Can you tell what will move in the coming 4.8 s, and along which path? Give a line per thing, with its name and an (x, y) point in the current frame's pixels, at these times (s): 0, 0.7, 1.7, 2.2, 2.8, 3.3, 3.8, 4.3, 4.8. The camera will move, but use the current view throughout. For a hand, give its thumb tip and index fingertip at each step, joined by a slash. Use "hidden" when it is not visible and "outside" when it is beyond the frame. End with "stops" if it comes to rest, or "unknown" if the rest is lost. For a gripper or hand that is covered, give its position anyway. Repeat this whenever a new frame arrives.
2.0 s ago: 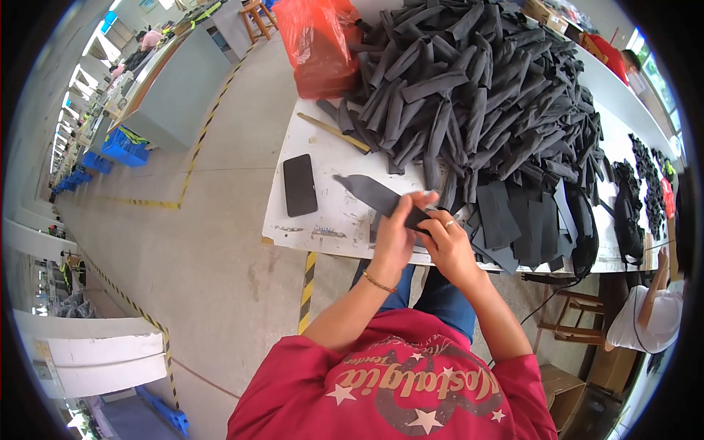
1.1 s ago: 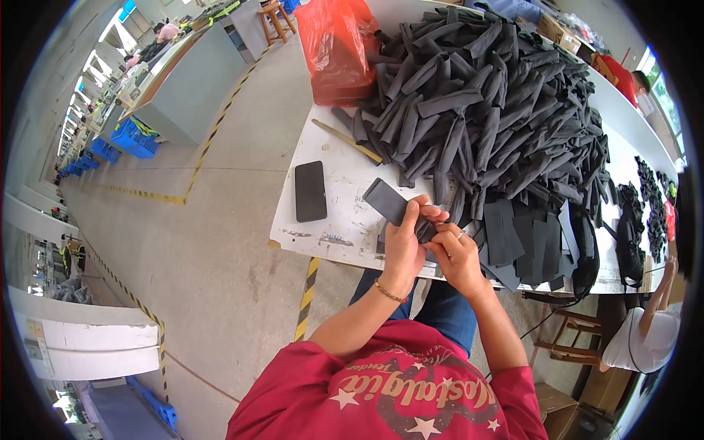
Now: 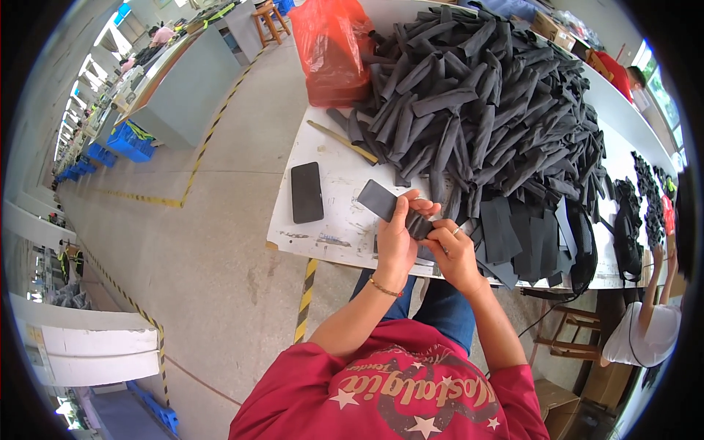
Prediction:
gray fabric sleeve: (394, 209) (394, 214) (411, 222) (411, 222) (411, 222) (411, 222) hidden hidden hidden
gray fabric sleeve: (354, 126) (354, 126) (354, 126) (365, 133) (389, 179) (399, 192) (396, 191) (382, 196) (392, 199)
flat black insert strip: hidden hidden (491, 216) (485, 220) (435, 228) (431, 224) (431, 213) (422, 226) hidden
left hand: (401, 196)/(416, 193) (386, 191)/(402, 185) (320, 125)/(324, 131) (350, 135)/(352, 140) (383, 173)/(385, 176) (398, 184)/(400, 186) (409, 191)/(407, 186) (410, 199)/(424, 198) (398, 185)/(412, 181)
right hand: (425, 244)/(431, 239) (423, 228)/(428, 226) (487, 228)/(494, 226) (482, 233)/(485, 234) (429, 247)/(444, 236) (434, 237)/(441, 218) (430, 226)/(437, 205) (423, 243)/(427, 228) (431, 238)/(435, 231)

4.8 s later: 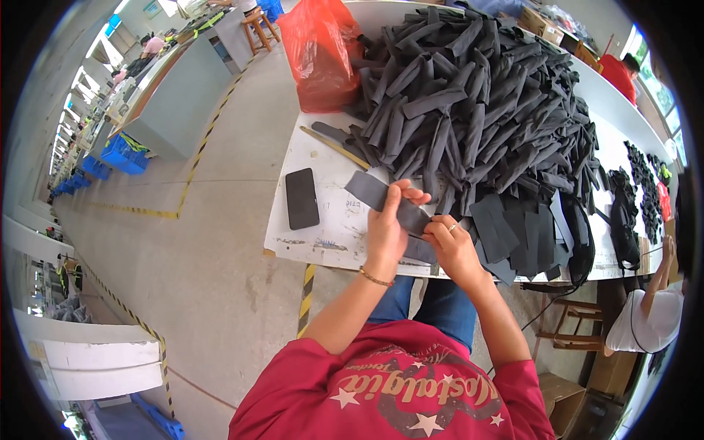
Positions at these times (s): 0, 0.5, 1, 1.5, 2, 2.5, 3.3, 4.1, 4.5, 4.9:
gray fabric sleeve: (386, 201) (388, 206) (390, 207) (388, 204) (391, 209) (409, 213) (415, 224) stops
gray fabric sleeve: (331, 132) (331, 132) (331, 132) (331, 132) (331, 132) (331, 132) (321, 136) (371, 176) (384, 187) (389, 190)
flat black insert strip: hidden hidden hidden hidden hidden hidden (479, 224) (483, 216) (450, 227) (434, 232)
left hand: (392, 187)/(405, 183) (398, 195)/(410, 192) (400, 198)/(413, 194) (394, 193)/(411, 187) (384, 193)/(403, 178) (375, 189)/(379, 184) (327, 133)/(323, 141) (362, 174)/(374, 176) (387, 182)/(391, 180) (391, 182)/(396, 183)
right hand: (427, 238)/(430, 231) (424, 237)/(426, 231) (424, 238)/(426, 231) (420, 236)/(424, 226) (429, 221)/(430, 221) (441, 216)/(444, 219) (476, 240)/(487, 226) (488, 227)/(492, 227) (444, 239)/(466, 223) (434, 250)/(445, 240)

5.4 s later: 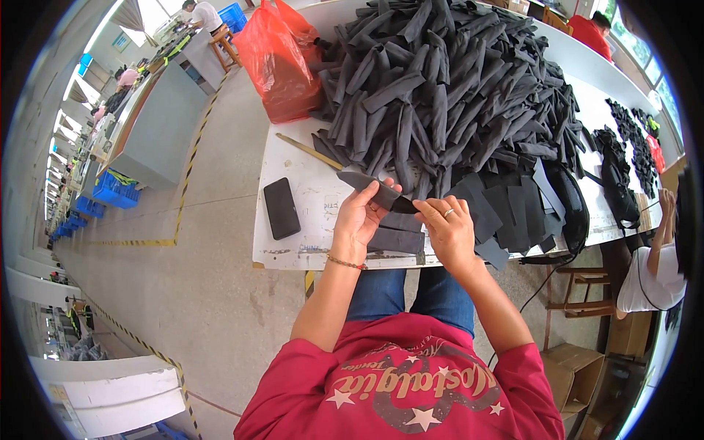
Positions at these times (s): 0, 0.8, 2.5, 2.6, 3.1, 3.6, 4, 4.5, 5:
gray fabric sleeve: (368, 188) (345, 192) (352, 202) (351, 203) (347, 201) (363, 203) (390, 207) (386, 217) (386, 217)
flat black insert strip: (408, 206) (400, 218) hidden hidden hidden hidden hidden hidden hidden
left hand: (374, 182)/(378, 180) (386, 188)/(396, 189) (379, 187)/(392, 180) (379, 187)/(392, 180) (375, 183)/(390, 173) (366, 186)/(383, 173) (330, 182)/(337, 177) (373, 149)/(372, 147) (373, 169)/(372, 171)
right hand: (421, 217)/(420, 202) (398, 234)/(403, 215) (410, 225)/(414, 221) (410, 225)/(414, 221) (405, 223)/(411, 213) (410, 205)/(408, 211) (428, 203)/(430, 207) (460, 219)/(473, 205) (472, 197)/(469, 184)

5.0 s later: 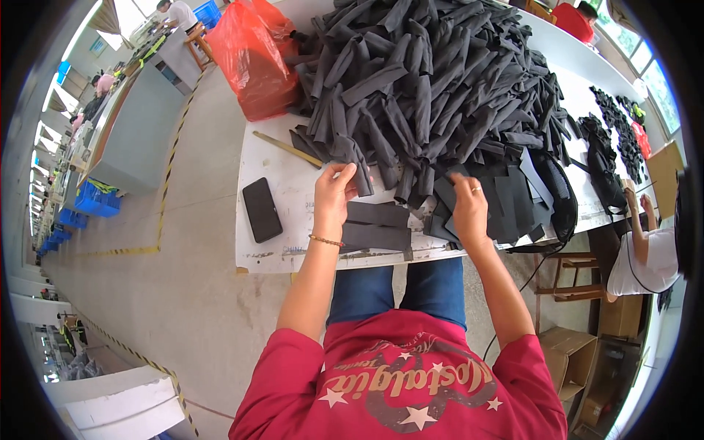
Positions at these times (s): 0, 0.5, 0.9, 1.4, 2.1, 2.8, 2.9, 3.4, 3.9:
gray fabric sleeve: (355, 163) (341, 186) (353, 187) (332, 191) (340, 202) (346, 205) (345, 204) (342, 202) (349, 213)
flat black insert strip: (452, 188) (388, 218) (388, 205) (382, 216) (385, 220) hidden hidden hidden hidden
left hand: (355, 165)/(354, 167) (342, 178)/(344, 181) (356, 182)/(359, 182) (364, 184)/(374, 180) (366, 196)/(381, 192) (358, 195)/(374, 190) (358, 196)/(375, 191) (348, 190)/(368, 182) (349, 198)/(367, 190)
right hand: (459, 190)/(455, 176) (392, 235)/(396, 217) (404, 216)/(402, 203) (382, 225)/(385, 203) (391, 239)/(395, 223) (383, 227)/(384, 223) (384, 227)/(385, 223) (378, 217)/(380, 217) (392, 215)/(389, 221)

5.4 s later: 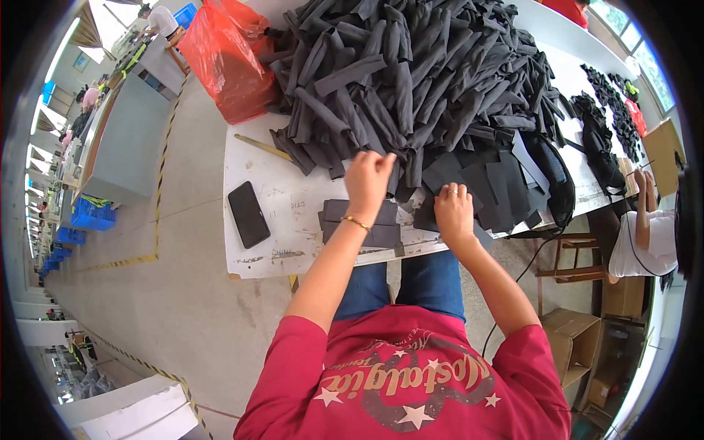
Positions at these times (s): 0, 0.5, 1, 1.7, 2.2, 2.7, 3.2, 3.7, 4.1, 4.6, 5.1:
gray fabric sleeve: (393, 176) (368, 173) (322, 177) (332, 189) (336, 191) (311, 205) (306, 206) (310, 203) (314, 209) stops
flat black insert strip: (443, 177) (452, 153) (390, 215) (377, 205) (379, 202) (370, 219) (361, 217) (362, 219) hidden hidden hidden
left hand: (391, 158)/(379, 162) (367, 163)/(369, 164) (313, 181)/(325, 171) (335, 183)/(336, 180) (352, 188)/(350, 180) (347, 196)/(366, 190) (332, 196)/(351, 186) (335, 196)/(355, 189) (335, 201)/(355, 190) (306, 195)/(325, 178) (310, 197)/(326, 181)
right hand: (439, 201)/(447, 189) (460, 162)/(464, 147) (396, 233)/(400, 212) (394, 224)/(385, 206) (397, 215)/(386, 195) (377, 238)/(377, 220) (378, 231)/(379, 225) (378, 232)/(378, 227) (365, 233)/(365, 227) (370, 233)/(374, 230) (369, 232)/(371, 229)

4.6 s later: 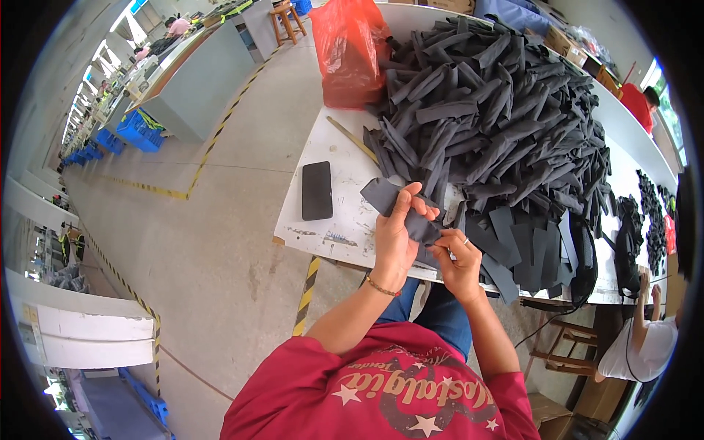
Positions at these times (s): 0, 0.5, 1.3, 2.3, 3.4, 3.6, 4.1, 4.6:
gray fabric sleeve: (400, 210) (399, 209) (398, 209) (401, 216) (427, 224) (429, 225) (422, 225) (422, 225)
gray fabric sleeve: (413, 194) (413, 194) (413, 194) (413, 194) (413, 194) (413, 194) (429, 194) (392, 173)
left hand: (403, 191)/(419, 185) (405, 194)/(420, 188) (404, 194)/(418, 187) (386, 193)/(404, 186) (354, 192)/(359, 191) (372, 178)/(374, 179) (413, 196)/(413, 191) (378, 168)/(390, 175)
right hand: (434, 247)/(439, 246) (434, 245)/(438, 243) (432, 244)/(437, 240) (437, 236)/(438, 242) (461, 242)/(458, 245) (462, 240)/(459, 243) (477, 250)/(482, 241) (495, 228)/(496, 219)

